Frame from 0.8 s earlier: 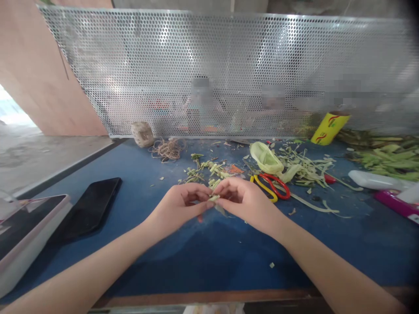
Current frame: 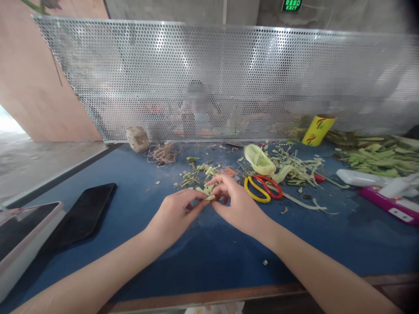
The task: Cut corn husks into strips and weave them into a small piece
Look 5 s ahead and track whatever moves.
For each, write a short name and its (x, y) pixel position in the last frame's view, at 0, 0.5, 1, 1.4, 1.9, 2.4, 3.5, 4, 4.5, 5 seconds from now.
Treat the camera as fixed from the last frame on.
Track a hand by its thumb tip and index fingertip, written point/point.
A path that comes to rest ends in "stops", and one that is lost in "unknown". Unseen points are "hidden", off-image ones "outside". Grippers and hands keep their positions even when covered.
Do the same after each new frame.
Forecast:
small folded corn husk strip: (209, 197) (192, 178) (188, 174) (183, 172) (193, 180) (193, 182) (184, 172) (179, 170) (182, 173) (183, 172)
red and yellow scissors: (258, 185) (251, 184) (253, 173) (230, 180) (225, 185) (224, 189) (223, 193) (216, 199) stops
left hand: (207, 203)/(209, 201) (195, 182)/(194, 182) (187, 177)/(189, 175) (182, 176)/(186, 173) (185, 184)/(193, 181) (186, 184)/(194, 182) (187, 175)/(187, 175) (183, 173)/(182, 174) (187, 176)/(184, 176) (187, 176)/(184, 177)
right hand: (214, 202)/(209, 187) (259, 191)/(255, 185) (257, 178)/(263, 170) (228, 191)/(236, 175) (225, 194)/(231, 175) (226, 198)/(229, 182) (217, 200)/(228, 191) (205, 206)/(217, 201) stops

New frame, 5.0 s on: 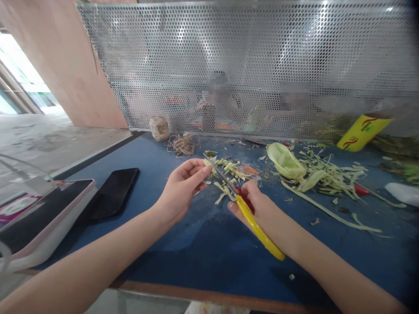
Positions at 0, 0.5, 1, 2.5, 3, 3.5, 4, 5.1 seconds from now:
small folded corn husk strip: (208, 163) (206, 161) (204, 161) (208, 165) (198, 157) (202, 157) (206, 164) (205, 162)
red and yellow scissors: (241, 198) (242, 196) (251, 191) (248, 193) (253, 187) (252, 197) (251, 200) (257, 201)
left hand: (214, 167)/(209, 169) (212, 166)/(206, 167) (210, 164)/(206, 165) (212, 166)/(210, 170) (204, 158)/(204, 161) (203, 159)/(203, 165) (207, 168)/(206, 172) (208, 165)/(209, 168)
right hand: (225, 203)/(242, 200) (228, 204)/(246, 202) (238, 200)/(251, 194) (238, 204)/(254, 198) (239, 194)/(257, 193) (242, 208)/(258, 197) (244, 210)/(259, 202) (249, 210)/(269, 205)

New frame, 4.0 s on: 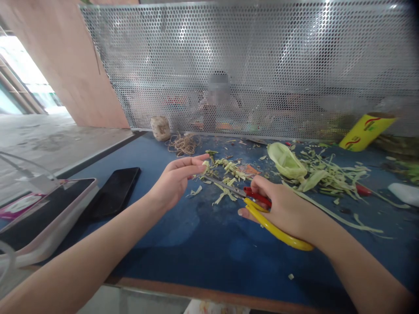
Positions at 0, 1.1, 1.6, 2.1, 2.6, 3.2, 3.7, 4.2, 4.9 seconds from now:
small folded corn husk strip: (206, 163) (204, 161) hidden hidden hidden hidden hidden hidden (193, 157)
red and yellow scissors: (251, 200) (257, 201) (276, 183) (283, 212) (294, 215) stops
left hand: (207, 167)/(205, 171) (207, 165)/(209, 168) (223, 207)/(236, 214) (230, 221)/(250, 226) (225, 216)/(223, 222) (182, 157)/(193, 163) (183, 162)/(192, 171) (185, 159)/(189, 163) (190, 159)/(191, 159)
right hand: (243, 209)/(258, 202) (249, 210)/(268, 205) (273, 191)/(285, 189) (269, 197)/(272, 206) (230, 204)/(223, 209) (220, 194)/(215, 192) (196, 197)/(193, 199) (199, 192)/(193, 195) (192, 195)/(190, 195)

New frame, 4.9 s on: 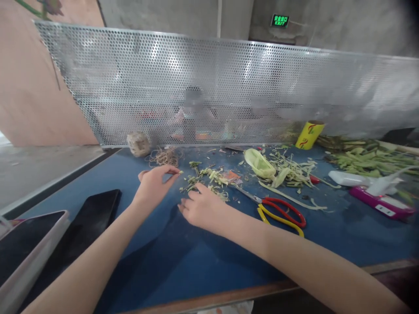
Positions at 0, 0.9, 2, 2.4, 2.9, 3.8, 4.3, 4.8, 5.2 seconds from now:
small folded corn husk strip: (180, 172) (186, 172) (191, 175) (189, 170) (201, 182) (206, 184) stops
woven corn husk piece with loose ends: (216, 191) (216, 191) (211, 192) (216, 179) (207, 185) stops
left hand: (178, 174)/(179, 174) (182, 175)/(182, 175) (192, 177)/(190, 176) (190, 173)/(188, 172) (199, 184)/(201, 182) (202, 188)/(206, 186) (203, 187)/(201, 181) (199, 185)/(198, 181) (200, 183)/(199, 182)
right hand: (184, 208)/(181, 209) (264, 149)/(262, 152) (214, 190)/(213, 193) (213, 182)/(211, 175) (208, 190)/(203, 183) (204, 193)/(203, 186) (206, 190)/(208, 183) stops

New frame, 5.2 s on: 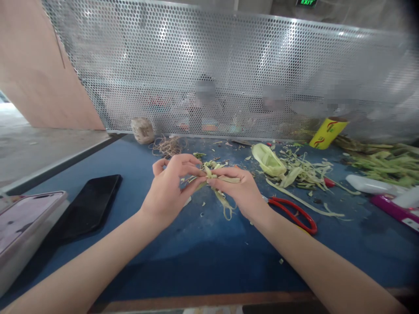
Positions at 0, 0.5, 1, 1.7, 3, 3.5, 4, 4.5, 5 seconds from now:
woven corn husk piece with loose ends: (212, 181) (212, 186) (211, 186) (215, 186) (216, 183) (216, 184) (215, 183) (206, 174) (187, 161)
left hand: (202, 176)/(200, 174) (208, 178)/(207, 179) (203, 177)/(208, 179) (195, 188)/(203, 198) (200, 187)/(207, 189) (204, 185)/(205, 186) (203, 185)/(209, 181) (190, 174)/(200, 171) (171, 159)/(181, 157)
right hand: (208, 185)/(208, 175) (203, 193)/(207, 184) (209, 185)/(208, 183) (211, 183)/(211, 184) (213, 178)/(212, 181) (211, 181)/(212, 184) (210, 178)/(213, 186) (217, 168)/(210, 173) (212, 177)/(207, 178)

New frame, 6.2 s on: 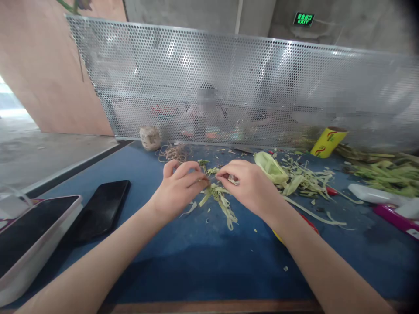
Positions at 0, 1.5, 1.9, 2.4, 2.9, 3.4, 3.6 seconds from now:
woven corn husk piece with loose ends: (216, 191) (210, 199) (208, 198) (208, 189) (211, 181) (206, 178) (206, 178)
left hand: (203, 182)/(209, 185) (205, 187)/(209, 192) (202, 187)/(201, 197) (194, 187)/(199, 193) (201, 183)/(205, 191) (197, 186)/(202, 190) (199, 186)/(204, 190)
right hand: (221, 179)/(218, 181) (215, 194)/(213, 197) (214, 198)/(212, 204) (205, 211)/(205, 215) (210, 197)/(214, 201) (221, 189)/(218, 196) (217, 191)/(208, 193)

